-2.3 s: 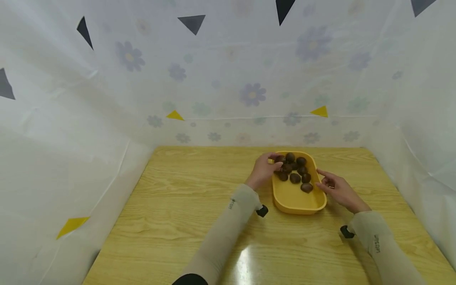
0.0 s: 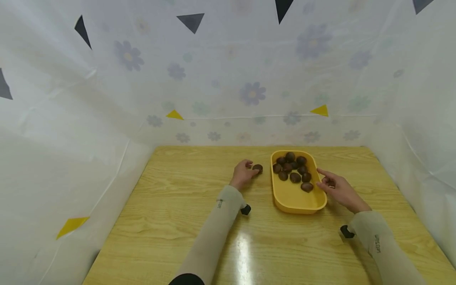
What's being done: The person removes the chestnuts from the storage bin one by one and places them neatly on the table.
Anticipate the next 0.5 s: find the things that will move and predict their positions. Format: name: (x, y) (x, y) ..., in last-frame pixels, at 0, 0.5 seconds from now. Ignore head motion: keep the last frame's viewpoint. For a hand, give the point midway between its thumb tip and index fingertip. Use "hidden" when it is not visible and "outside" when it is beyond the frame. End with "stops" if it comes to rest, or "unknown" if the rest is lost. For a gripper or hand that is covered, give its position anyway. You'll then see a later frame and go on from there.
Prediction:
left hand: (257, 166) (259, 157)

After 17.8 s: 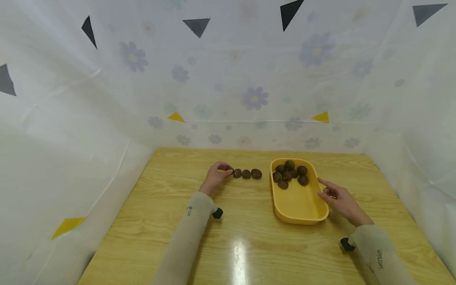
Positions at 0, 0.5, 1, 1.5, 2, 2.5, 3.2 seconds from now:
left hand: (233, 169) (232, 171) (231, 170) (232, 171) (232, 172) (231, 170) (274, 167)

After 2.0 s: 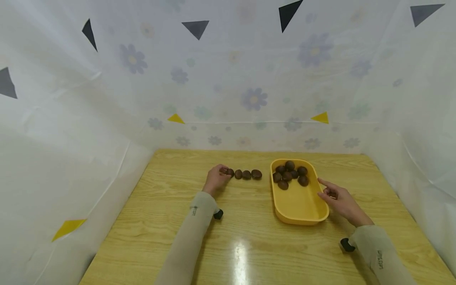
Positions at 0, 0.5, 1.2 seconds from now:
left hand: (232, 172) (231, 171) (274, 167)

